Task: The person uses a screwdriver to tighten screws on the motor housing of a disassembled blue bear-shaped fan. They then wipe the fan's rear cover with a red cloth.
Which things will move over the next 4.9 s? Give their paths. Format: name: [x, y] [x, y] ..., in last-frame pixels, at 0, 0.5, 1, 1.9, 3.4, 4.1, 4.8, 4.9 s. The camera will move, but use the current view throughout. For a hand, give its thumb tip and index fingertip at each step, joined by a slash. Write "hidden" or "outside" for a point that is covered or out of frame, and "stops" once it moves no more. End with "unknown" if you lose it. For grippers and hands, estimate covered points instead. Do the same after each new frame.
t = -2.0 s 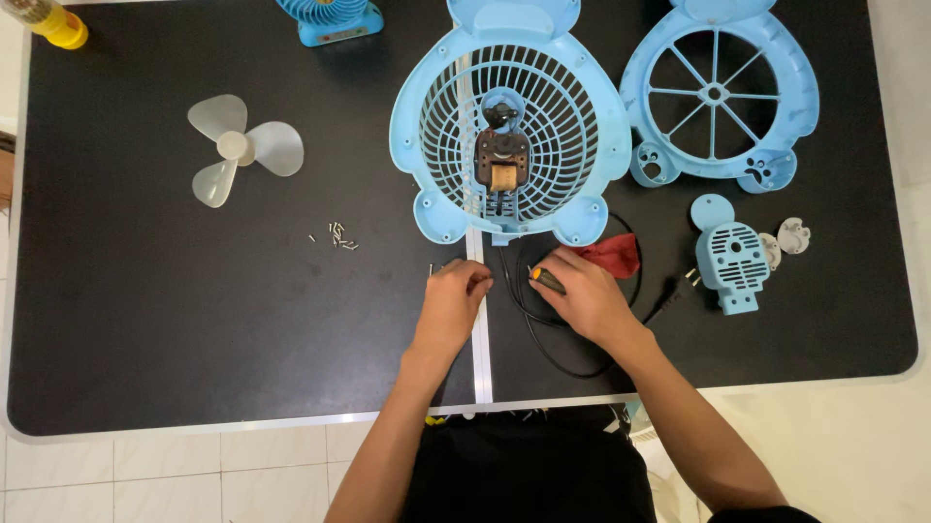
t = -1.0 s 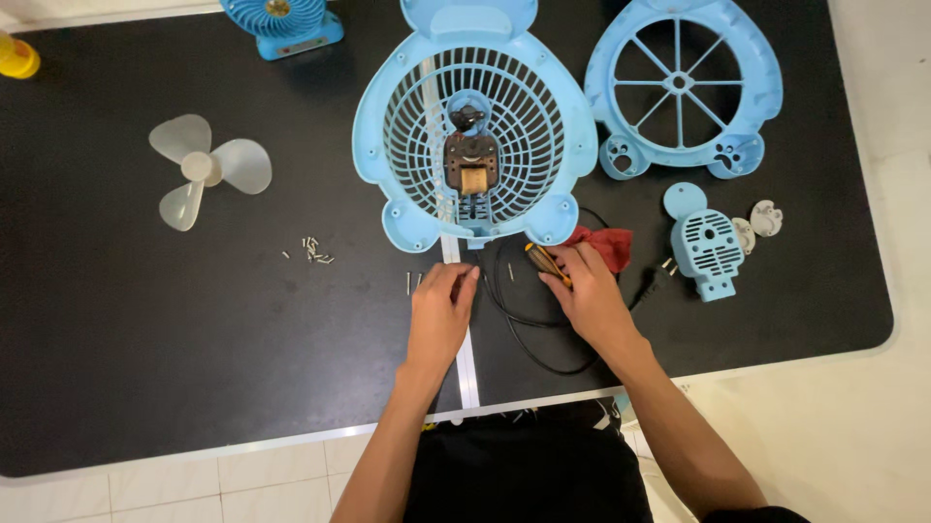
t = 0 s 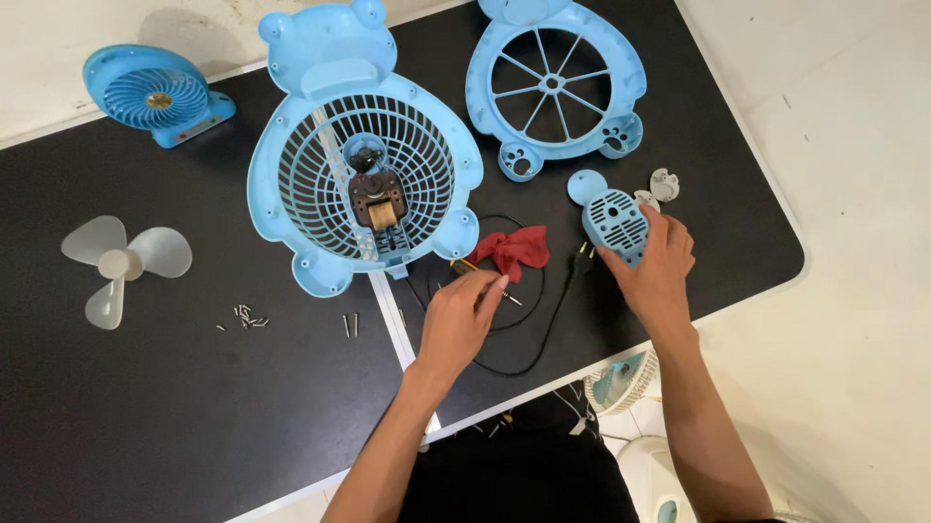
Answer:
blue slotted rear motor cover: [615, 222] [612, 217] [543, 247] [523, 260] [460, 250] [464, 263] [446, 273] [438, 272]
red cloth: [512, 250] [512, 250] [512, 250] hidden [451, 220] [467, 222] [428, 237] [412, 248]
left hand: [504, 281]/[497, 279] [501, 284]/[499, 272] [526, 287]/[508, 246] [514, 295]/[482, 245] [452, 290]/[422, 242] [430, 307]/[405, 255] [459, 311]/[364, 255] [451, 309]/[361, 256]
right hand: [603, 255]/[643, 209] [592, 248]/[653, 199] [520, 286]/[574, 234] [555, 260]/[559, 223] [451, 260]/[440, 231] [452, 224]/[451, 196] [403, 241]/[410, 217] [393, 258]/[389, 228]

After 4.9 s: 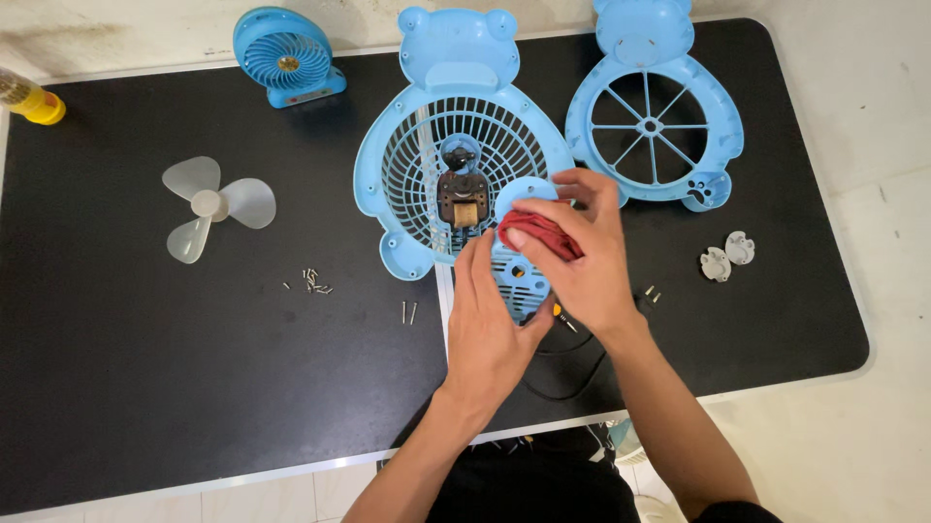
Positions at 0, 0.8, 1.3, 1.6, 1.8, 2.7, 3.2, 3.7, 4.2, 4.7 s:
blue slotted rear motor cover: [519, 270] [514, 266] [506, 261] [502, 260] [502, 253] [497, 255] [495, 257] [490, 243] [476, 241] [490, 243]
red cloth: [538, 234] [525, 212] [531, 209] [526, 216] [522, 199] [490, 211] [482, 212] [502, 193] [507, 194] [526, 175]
left hand: [551, 301]/[487, 230] [535, 304]/[485, 232] [527, 295]/[475, 224] [524, 294]/[470, 223] [524, 290]/[461, 223] [521, 287]/[463, 223] [522, 291]/[465, 220] [508, 282]/[440, 216] [506, 279]/[428, 211] [514, 281]/[455, 216]
right hand: [516, 239]/[525, 210] [509, 225]/[511, 209] [521, 213]/[525, 193] [514, 219]/[515, 195] [511, 204]/[516, 185] [495, 221]/[490, 198] [491, 218]/[482, 200] [501, 193]/[498, 175] [498, 198]/[496, 169] [516, 176]/[514, 153]

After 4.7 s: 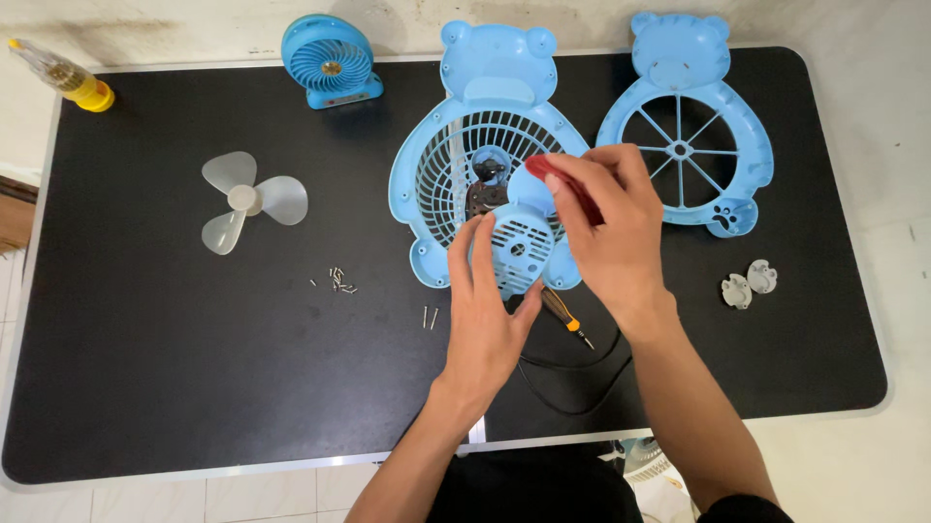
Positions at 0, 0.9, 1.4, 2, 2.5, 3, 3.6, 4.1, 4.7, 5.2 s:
blue slotted rear motor cover: [519, 245] [499, 246] [498, 247] [502, 249] [500, 248] [487, 246] [494, 248] [494, 243] [480, 236] [478, 231]
red cloth: [561, 180] [507, 183] [526, 189] [537, 178] [517, 183] [521, 204] [547, 188] [524, 197] [523, 238] [515, 253]
left hand: [539, 285]/[487, 216] [516, 286]/[462, 222] [512, 286]/[465, 220] [517, 290]/[468, 221] [525, 288]/[464, 220] [516, 284]/[447, 216] [525, 284]/[454, 217] [528, 283]/[460, 217] [512, 266]/[459, 209] [503, 266]/[451, 210]
right hand: [551, 181]/[551, 158] [505, 189]/[496, 174] [510, 213]/[493, 201] [527, 197]/[505, 183] [514, 193]/[509, 178] [521, 214]/[514, 193] [547, 188]/[544, 171] [532, 213]/[531, 193] [516, 252]/[511, 233] [512, 262]/[512, 238]

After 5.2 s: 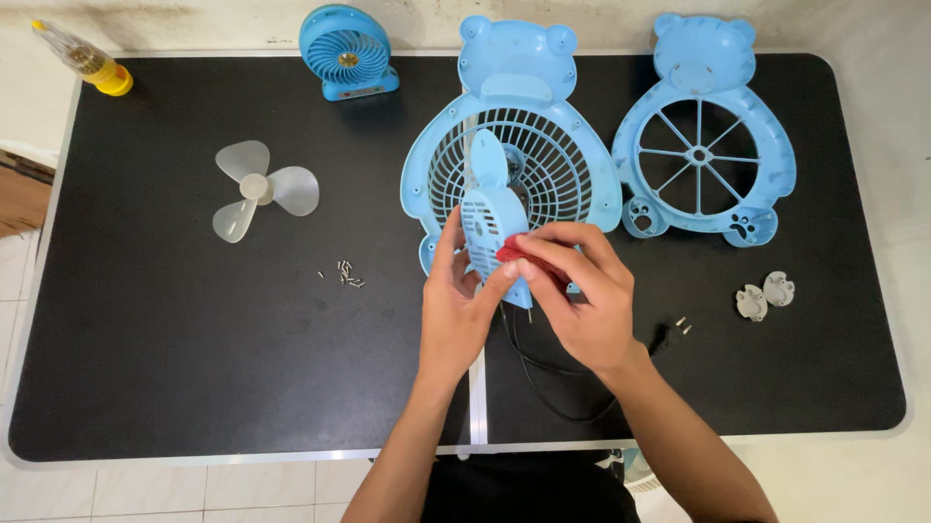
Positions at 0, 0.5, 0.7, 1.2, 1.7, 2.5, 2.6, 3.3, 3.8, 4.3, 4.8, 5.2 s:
blue slotted rear motor cover: [490, 231] [489, 226] [496, 227] [487, 219] [496, 221] [509, 226] [517, 228] [517, 232] [518, 235] [524, 238] [521, 234] [516, 233]
red cloth: [527, 254] [534, 252] [547, 243] [540, 257] [564, 244] [543, 254] [566, 244] [556, 253] [565, 244] [570, 245] [570, 257] [571, 261]
left hand: [514, 267]/[463, 208] [513, 257]/[460, 203] [493, 254]/[464, 211] [485, 245]/[453, 202] [491, 247]/[459, 204] [506, 255]/[469, 204] [514, 258]/[480, 205] [520, 266]/[491, 212] [522, 277]/[492, 213] [532, 280]/[499, 211] [526, 274]/[503, 204] [532, 279]/[492, 201]
right hand: [523, 263]/[524, 239] [523, 262]/[529, 234] [537, 251]/[541, 223] [533, 261]/[542, 240] [552, 248]/[560, 229] [531, 255]/[539, 235] [545, 239]/[554, 217] [536, 248]/[548, 229] [550, 239]/[559, 220] [554, 237]/[563, 220] [553, 249]/[553, 231] [545, 259]/[555, 236]

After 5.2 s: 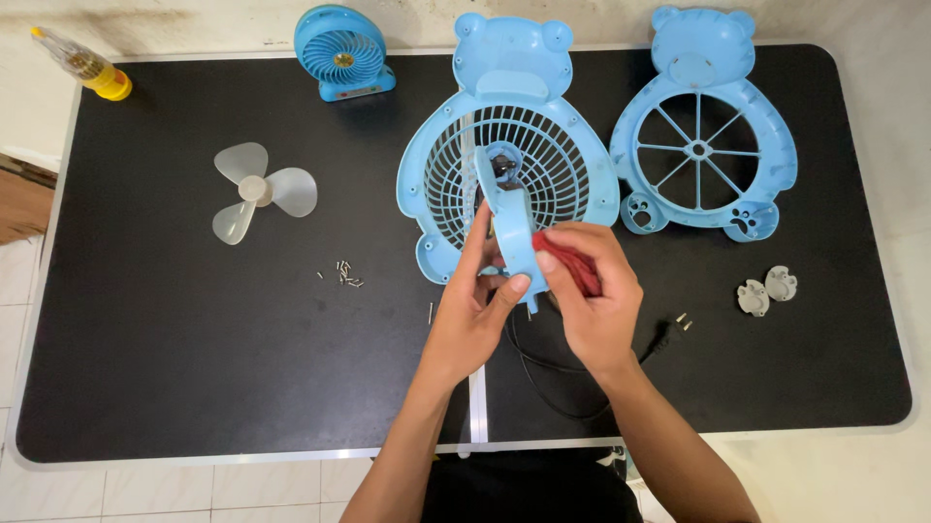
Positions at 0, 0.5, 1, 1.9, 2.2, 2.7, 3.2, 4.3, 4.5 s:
blue slotted rear motor cover: [512, 232] [521, 230] [519, 230] [527, 266] [539, 263] [529, 275] [536, 277] [528, 267] [505, 236]
red cloth: [567, 260] [556, 261] [532, 281] [560, 242] [579, 226] [556, 249] [567, 225] [552, 224] [521, 255]
left hand: [529, 279]/[488, 201] [534, 286]/[503, 208] [521, 290]/[498, 213] [525, 292]/[510, 221] [529, 308]/[525, 233] [524, 306]/[505, 225] [521, 309]/[517, 232] [517, 304]/[493, 216] [508, 292]/[473, 202]
right hand: [541, 259]/[551, 235] [533, 256]/[544, 234] [509, 274]/[510, 256] [535, 233]/[537, 214] [559, 214]/[561, 195] [533, 247]/[540, 217] [539, 217]/[552, 196] [534, 224]/[539, 206] [512, 267]/[513, 243]

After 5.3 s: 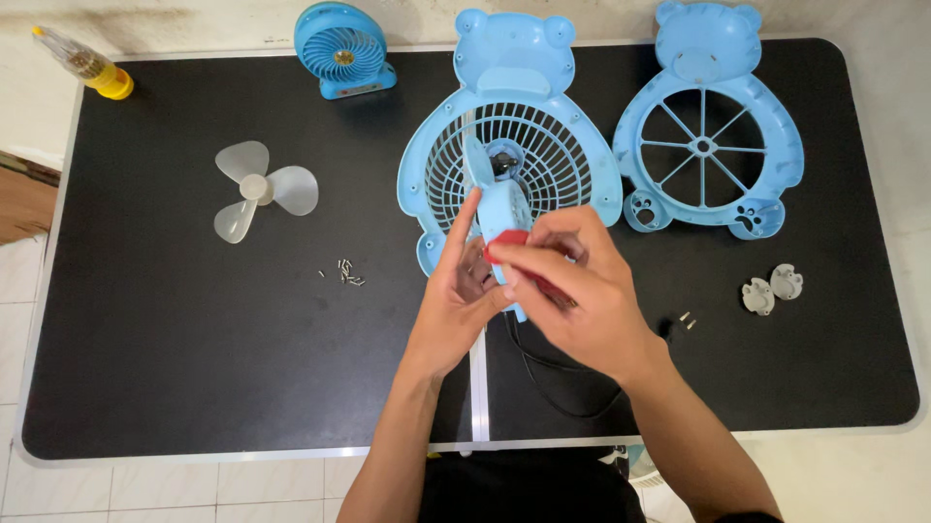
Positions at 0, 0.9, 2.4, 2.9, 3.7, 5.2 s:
blue slotted rear motor cover: [502, 218] [489, 213] [508, 216] [507, 227] [521, 246] [523, 234]
red cloth: [518, 256] [511, 281] [512, 274] [532, 257] [559, 226] [597, 234]
left hand: [520, 291]/[474, 194] [471, 255]/[447, 190] [493, 279]/[482, 217] [498, 291]/[472, 214] [506, 296]/[492, 219] [494, 261]/[496, 230]
right hand: [506, 274]/[498, 249] [507, 299]/[503, 270] [514, 293]/[515, 274] [503, 291]/[510, 257] [547, 222]/[551, 202] [599, 226]/[611, 185]

